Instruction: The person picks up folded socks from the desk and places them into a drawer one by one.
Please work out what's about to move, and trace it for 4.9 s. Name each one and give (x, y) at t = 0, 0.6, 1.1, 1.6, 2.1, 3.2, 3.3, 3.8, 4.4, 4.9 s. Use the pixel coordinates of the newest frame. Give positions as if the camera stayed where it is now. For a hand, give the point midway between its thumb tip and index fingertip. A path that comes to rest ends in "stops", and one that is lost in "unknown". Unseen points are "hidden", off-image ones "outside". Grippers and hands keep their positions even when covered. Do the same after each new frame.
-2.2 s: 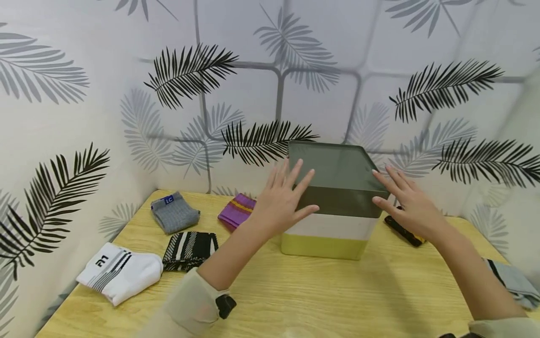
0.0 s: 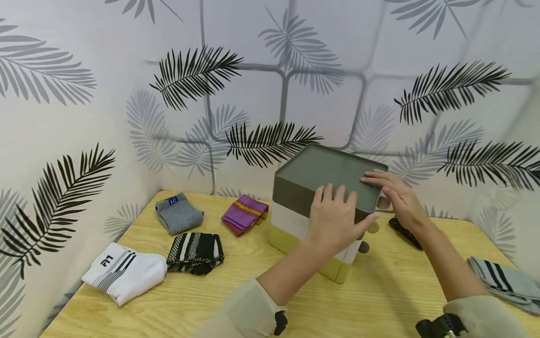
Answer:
three-tier green, white and yellow drawer box: (325, 208) (325, 209) (329, 210) (329, 210) (330, 210) (328, 204) (326, 203) (324, 199) stops
dark green drawer with white knob: (333, 196) (333, 197) (344, 204) (355, 205) (354, 206) (334, 206) (331, 204) (327, 199) stops
left hand: (357, 202) (357, 202) (342, 203) (345, 200) (344, 199) (318, 189) (315, 188) (312, 182) (313, 178) (298, 155)
right hand: (364, 184) (364, 186) (361, 193) (367, 191) (372, 191) (358, 195) (356, 194) (351, 188) unknown

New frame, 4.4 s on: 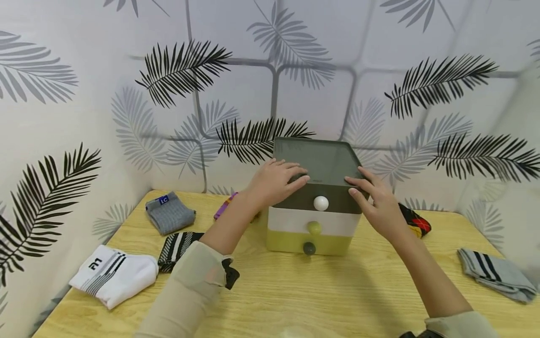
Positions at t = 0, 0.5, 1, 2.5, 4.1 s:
dark green drawer with white knob: (319, 195) (319, 195) (319, 195) (323, 208) (328, 238)
left hand: (305, 174) (290, 151) (289, 156) unknown

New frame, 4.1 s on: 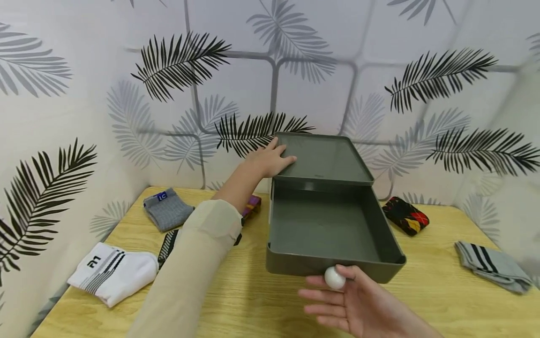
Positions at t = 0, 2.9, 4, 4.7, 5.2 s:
light gray socks with two black stripes: (494, 267) hidden (447, 254) (441, 220) (417, 203)

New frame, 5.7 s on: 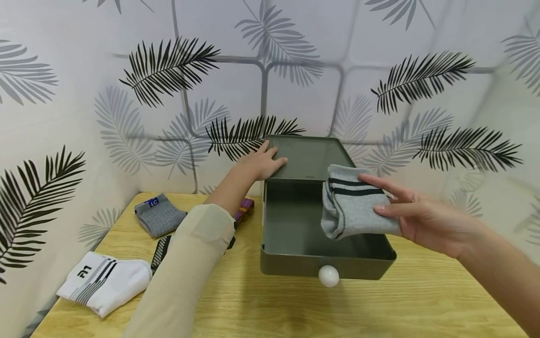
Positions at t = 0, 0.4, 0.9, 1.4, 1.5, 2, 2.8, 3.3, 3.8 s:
light gray socks with two black stripes: (357, 205) (316, 218) (293, 225) stops
right hand: (364, 190) (322, 199) (300, 211) (296, 220) (298, 220) (341, 191) (401, 183) (402, 200) (391, 206)

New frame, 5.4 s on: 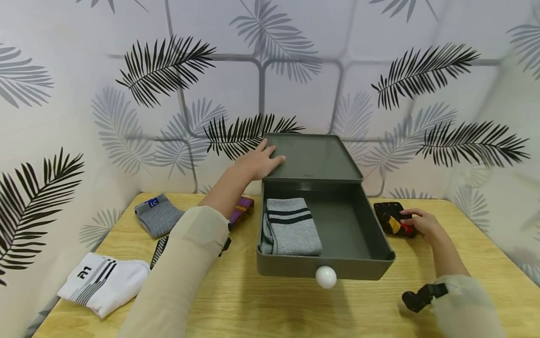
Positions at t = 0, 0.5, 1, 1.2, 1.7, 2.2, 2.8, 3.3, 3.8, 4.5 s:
black socks with red and yellow argyle pattern: (395, 219) (396, 222) (398, 225) (400, 225) (401, 222) (402, 211) (402, 198) (384, 195) (339, 213) (332, 230)

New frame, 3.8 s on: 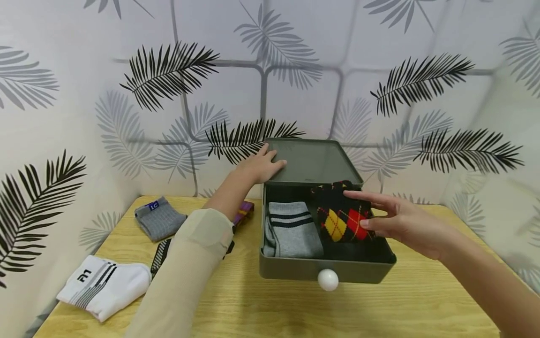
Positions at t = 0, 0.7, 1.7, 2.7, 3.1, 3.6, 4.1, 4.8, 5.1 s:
dark green drawer with white knob: (322, 236) (322, 236) (322, 236) (324, 228) (322, 220) (318, 212) (315, 204) (312, 194) (311, 194)
black socks with red and yellow argyle pattern: (343, 214) (334, 231) (335, 220) (335, 220) (335, 220) (335, 220) (335, 220) hidden hidden
right hand: (348, 204) (336, 222) (314, 288) (311, 256) (307, 243) (303, 227) (299, 211) (298, 199) (306, 197)

